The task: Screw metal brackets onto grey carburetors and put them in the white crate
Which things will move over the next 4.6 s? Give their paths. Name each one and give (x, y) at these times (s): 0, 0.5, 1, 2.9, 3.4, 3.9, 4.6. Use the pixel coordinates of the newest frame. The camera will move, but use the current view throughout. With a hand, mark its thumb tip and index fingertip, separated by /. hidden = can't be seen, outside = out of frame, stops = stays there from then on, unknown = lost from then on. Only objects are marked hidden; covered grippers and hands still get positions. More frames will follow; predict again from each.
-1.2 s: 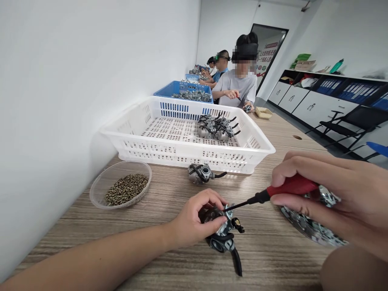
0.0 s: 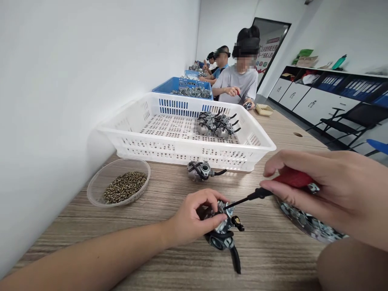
red-handled screwdriver: (274, 187) (281, 191) (277, 190) hidden (293, 195) stops
left hand: (226, 219)/(215, 216) (225, 219)/(216, 213) (225, 217)/(212, 215) (223, 218)/(223, 207) (222, 218)/(227, 202) (222, 218)/(226, 207) (223, 218)/(225, 205)
right hand: (266, 191)/(266, 180) (275, 194)/(279, 187) (273, 194)/(273, 191) unknown

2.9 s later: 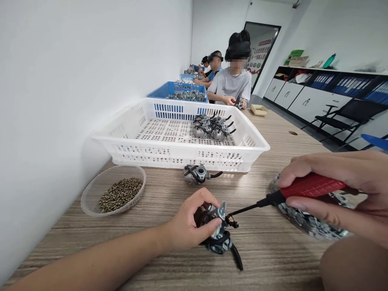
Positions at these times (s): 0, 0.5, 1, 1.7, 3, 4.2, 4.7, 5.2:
red-handled screwdriver: hidden (283, 195) (281, 194) (281, 194) (278, 195) (278, 193) (265, 185) (261, 185)
left hand: (219, 222)/(219, 210) (218, 221)/(223, 204) (219, 221)/(222, 209) (219, 221)/(221, 208) (218, 222)/(221, 209) (217, 221)/(221, 209) (217, 221)/(222, 209) (213, 216)/(215, 207)

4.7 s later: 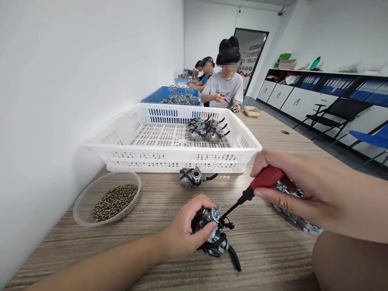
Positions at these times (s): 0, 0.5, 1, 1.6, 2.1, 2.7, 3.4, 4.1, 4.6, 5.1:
red-handled screwdriver: (256, 185) (254, 186) (250, 181) (255, 166) (244, 171) (242, 171) (241, 170) (250, 177) (242, 175) (242, 171)
left hand: (214, 224)/(218, 211) (209, 218)/(211, 209) (210, 218)/(212, 208) (209, 217)/(210, 205) (210, 217)/(210, 208) (210, 217)/(209, 209) (209, 217)/(208, 209) (210, 217)/(208, 209) (210, 215)/(207, 210) (211, 214)/(209, 212)
right hand: (257, 194)/(258, 188) (242, 191)/(256, 192) (235, 183)/(251, 184) (243, 161)/(256, 165) (233, 167)/(243, 169) (234, 164)/(244, 168) (231, 162)/(243, 166) (247, 181)/(244, 180) (232, 172)/(239, 174) (230, 163)/(247, 172)

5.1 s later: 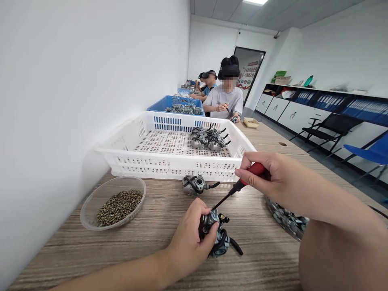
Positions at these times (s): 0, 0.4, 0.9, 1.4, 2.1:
red-handled screwdriver: (244, 180) (237, 177) (238, 176) (255, 172) outside
grey carburetor with black hose: (214, 233) (214, 233) (215, 233) (216, 234) (226, 248)
left hand: (214, 222)/(212, 220) (212, 224)/(212, 215) (214, 224)/(214, 219) (210, 222)/(212, 210) (210, 240)/(212, 217)
right hand: (234, 172)/(249, 182) (239, 177)/(238, 174) (234, 172)/(239, 173) (264, 171)/(265, 168) outside/(231, 222)

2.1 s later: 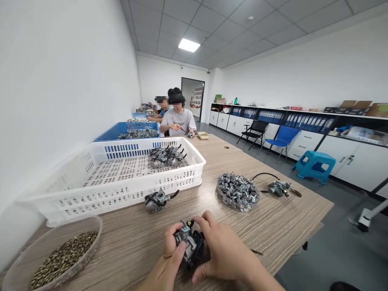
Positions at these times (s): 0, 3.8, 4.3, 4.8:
red-handled screwdriver: (255, 251) (255, 251) (182, 206) (183, 201)
grey carburetor with black hose: (156, 201) (156, 210) (158, 238) (158, 238)
right hand: (195, 283)/(192, 221) (167, 223)/(178, 219) (175, 219)/(175, 217) (178, 206)/(177, 206)

